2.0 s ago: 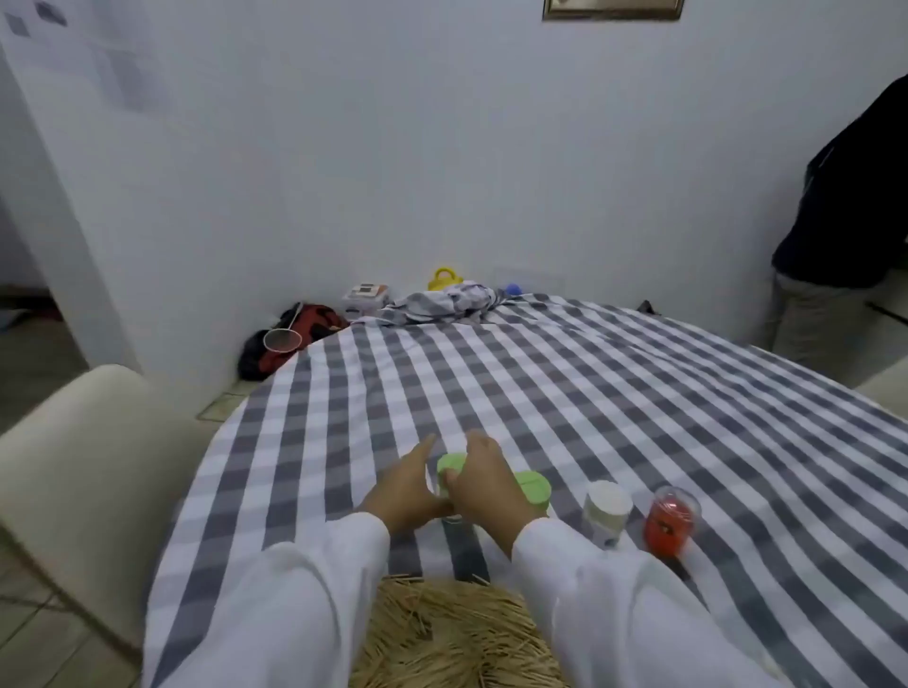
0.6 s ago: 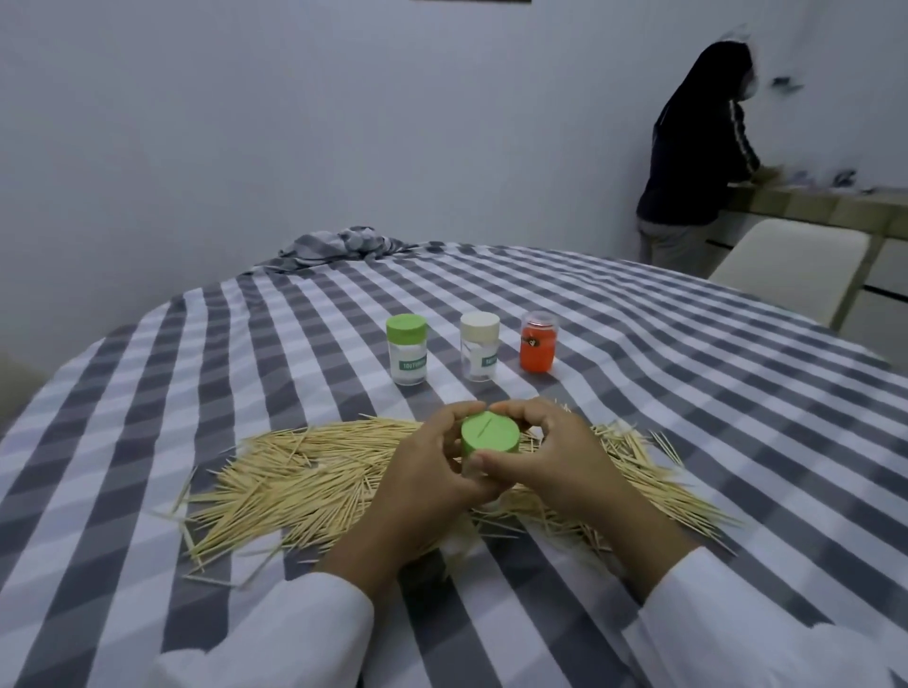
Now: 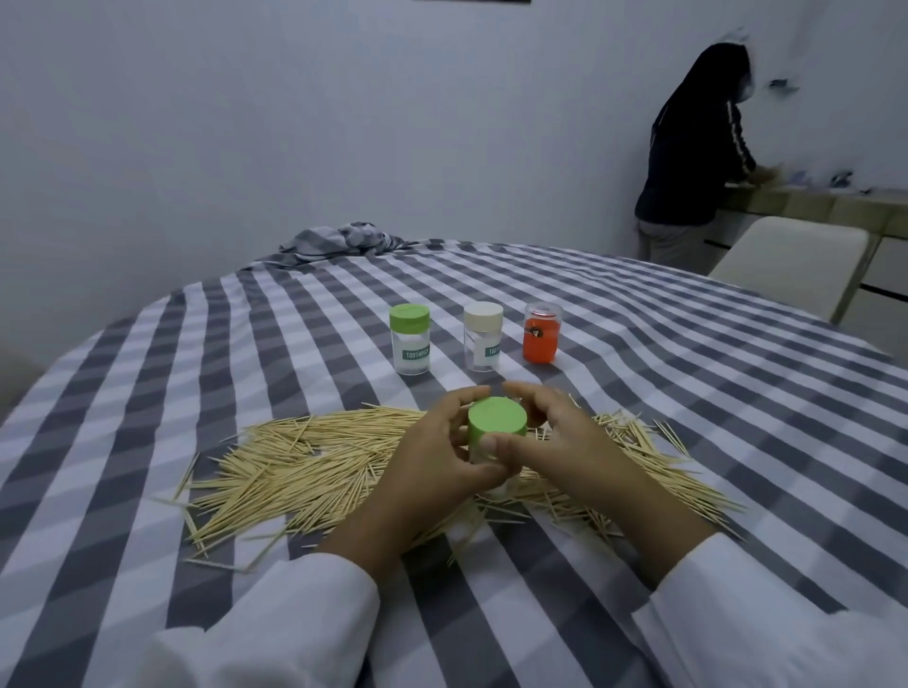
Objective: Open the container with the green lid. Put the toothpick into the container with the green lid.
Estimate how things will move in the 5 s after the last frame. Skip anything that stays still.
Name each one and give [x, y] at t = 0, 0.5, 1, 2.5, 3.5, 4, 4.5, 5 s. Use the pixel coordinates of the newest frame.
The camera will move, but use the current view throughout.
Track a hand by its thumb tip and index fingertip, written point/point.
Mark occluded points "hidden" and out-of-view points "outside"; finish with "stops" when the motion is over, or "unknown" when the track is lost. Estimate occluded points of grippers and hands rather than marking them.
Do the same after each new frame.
green lid: [498, 420] [504, 426] [496, 421] [704, 444] stops
bunch of toothpicks: hidden hidden hidden hidden [601, 403] [583, 367] [541, 393] [507, 439]
right hand: [482, 436]/[495, 381] [486, 437]/[493, 384] [501, 437]/[520, 360] [695, 435]/[686, 402] [582, 401]/[569, 412] [572, 351]/[546, 355] [519, 386]/[502, 384] [527, 387]/[507, 371]

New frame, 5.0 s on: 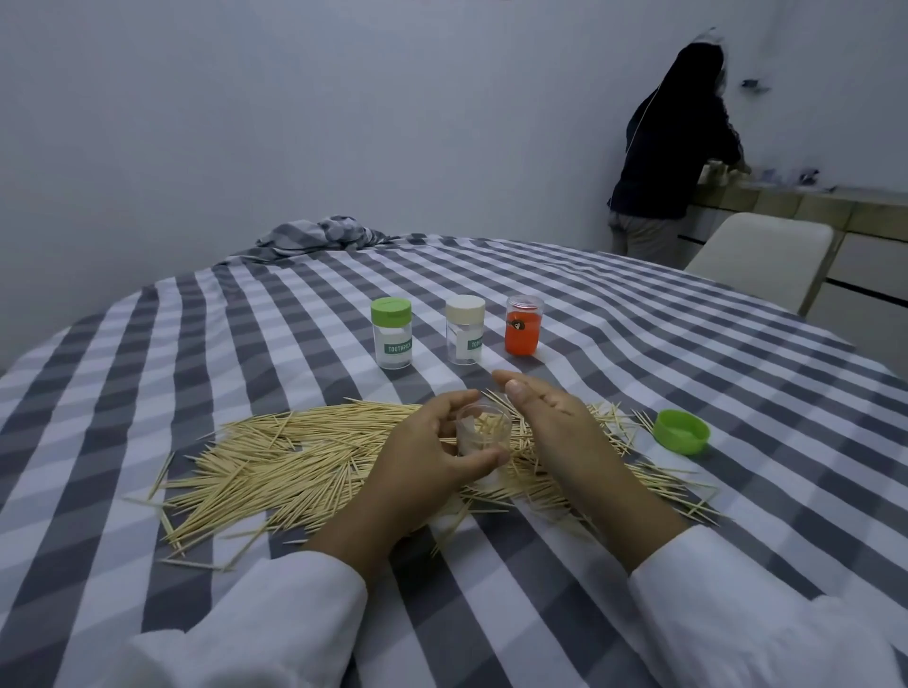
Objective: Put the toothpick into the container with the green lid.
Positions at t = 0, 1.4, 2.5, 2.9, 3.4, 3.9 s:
bunch of toothpicks: hidden [549, 393] [535, 361] [518, 376] hidden hidden
right hand: [509, 378]/[489, 363] [549, 397]/[534, 404] [528, 353]/[502, 345] [511, 363]/[482, 359] [501, 369]/[477, 356] [568, 456]/[552, 411]

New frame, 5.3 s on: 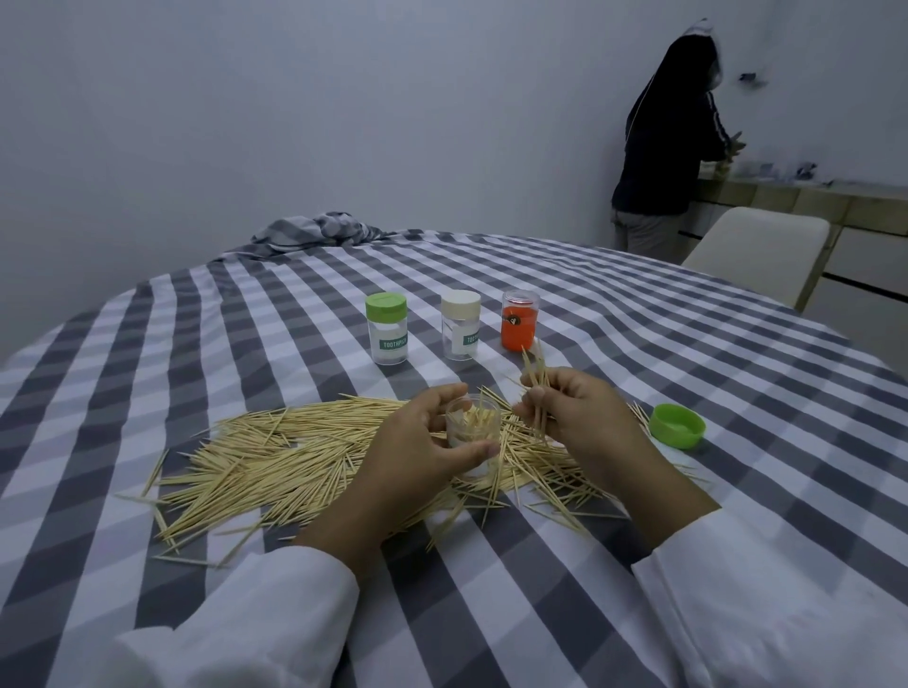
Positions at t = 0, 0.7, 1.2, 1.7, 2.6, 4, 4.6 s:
bunch of toothpicks: [538, 390] [522, 358] hidden hidden hidden hidden hidden
right hand: [533, 387]/[516, 383] [516, 352]/[497, 347] [492, 362]/[482, 338] [527, 423]/[513, 384] [552, 408]/[542, 414] [549, 410]/[528, 385] [595, 462]/[576, 443]

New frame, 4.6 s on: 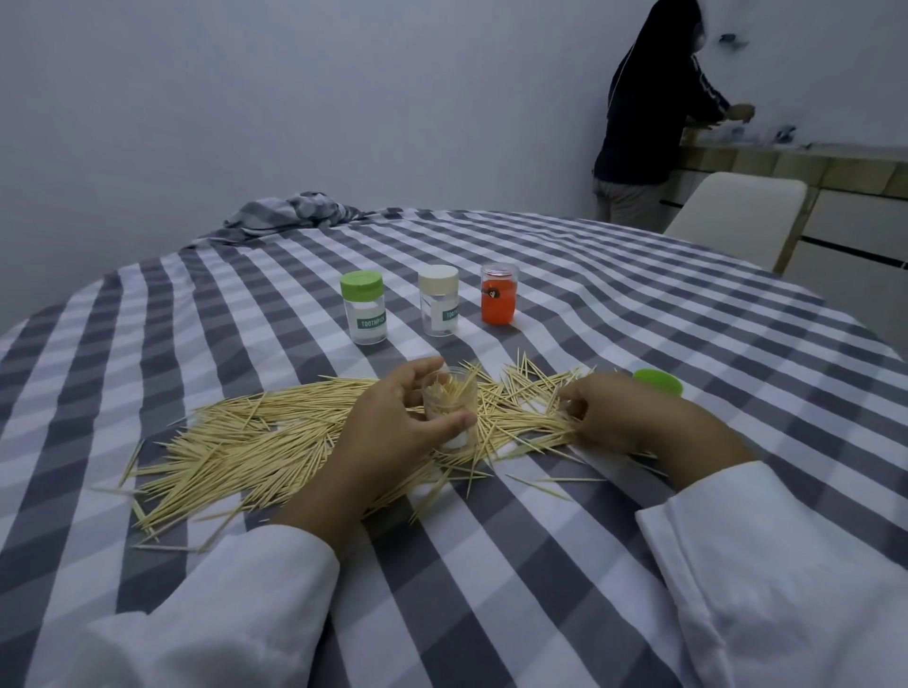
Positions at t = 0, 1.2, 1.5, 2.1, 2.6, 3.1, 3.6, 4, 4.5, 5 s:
bunch of toothpicks: hidden [531, 373] [524, 341] [536, 328] [516, 347] [468, 381] hidden hidden hidden hidden
right hand: [576, 429]/[557, 412] [538, 385]/[535, 394] [525, 356]/[511, 365] [521, 331]/[499, 324] [504, 342]/[487, 334] [474, 344]/[457, 336] [470, 350]/[457, 340] [476, 356]/[454, 345] [464, 361]/[449, 343] [514, 425]/[501, 370]

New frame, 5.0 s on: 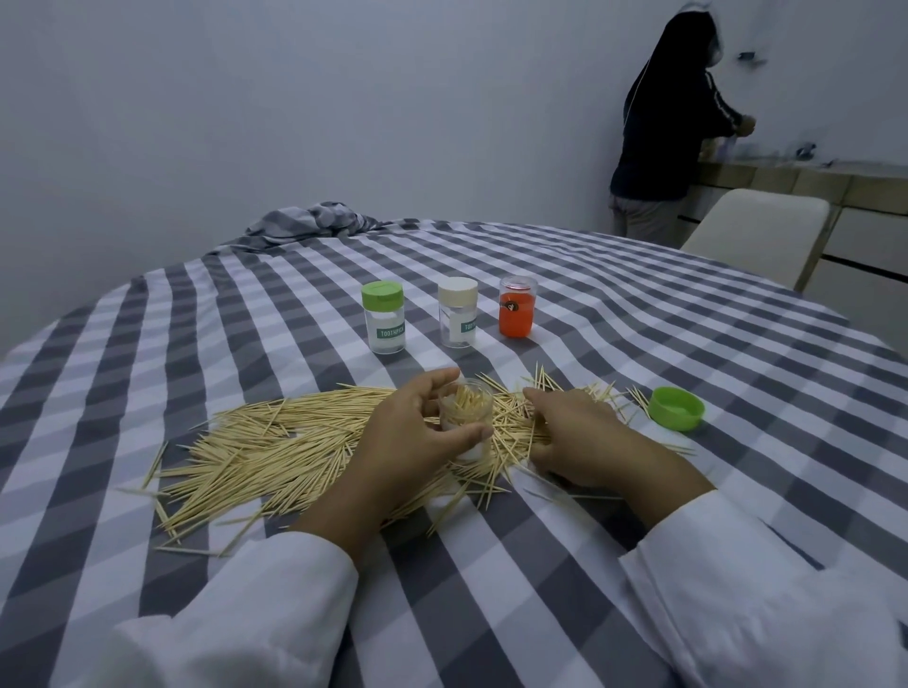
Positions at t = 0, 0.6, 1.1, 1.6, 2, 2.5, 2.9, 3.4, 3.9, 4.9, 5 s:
bunch of toothpicks: hidden [537, 393] [544, 362] [539, 345] [534, 346] [478, 401] hidden hidden hidden hidden hidden
bunch of toothpicks: hidden hidden hidden hidden hidden hidden hidden hidden [523, 416] [561, 339] [556, 341]
right hand: [532, 439]/[519, 383] [544, 401]/[541, 408] [537, 346]/[521, 349] [533, 337]/[509, 334] [519, 342]/[501, 337] [491, 369]/[473, 362] [520, 378]/[504, 362] [532, 430]/[528, 411] [532, 418]/[521, 411] [545, 336]/[519, 330] [532, 340]/[509, 331]

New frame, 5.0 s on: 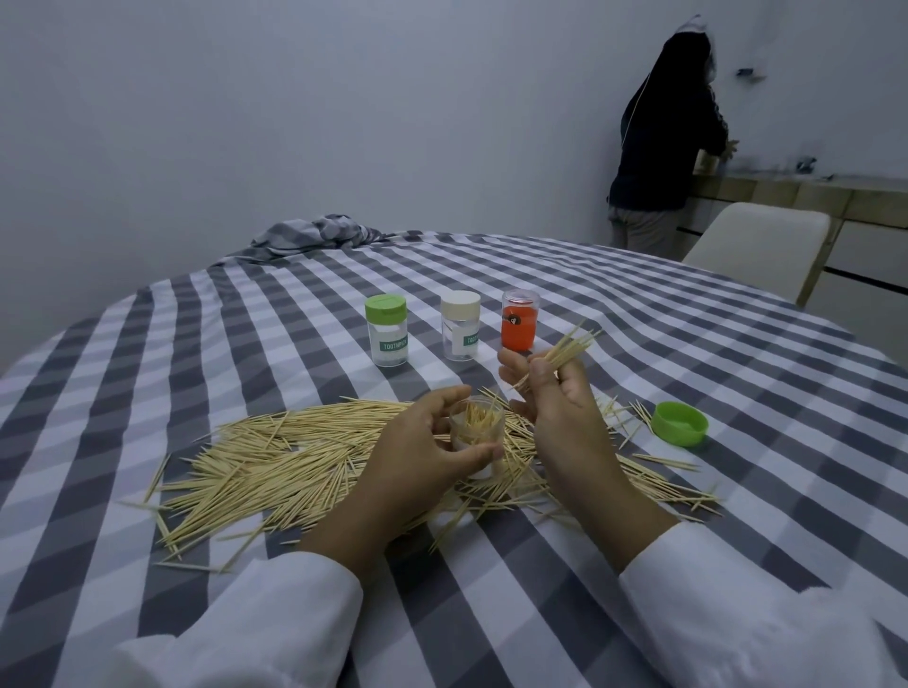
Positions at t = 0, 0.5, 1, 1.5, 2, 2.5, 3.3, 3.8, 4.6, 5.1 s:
bunch of toothpicks: [559, 356] [488, 413] hidden hidden hidden hidden hidden hidden hidden hidden
bunch of toothpicks: hidden hidden hidden [640, 476] [656, 488] [631, 475] [594, 465] [574, 463] [537, 436] [548, 432]
right hand: [535, 355]/[512, 346] [495, 378]/[481, 358] [486, 393]/[474, 391] [623, 443]/[612, 436] [660, 515]/[650, 477] [644, 452]/[626, 447] [605, 457]/[581, 447] [580, 484]/[576, 468] [563, 428]/[547, 431] [564, 426]/[562, 423]

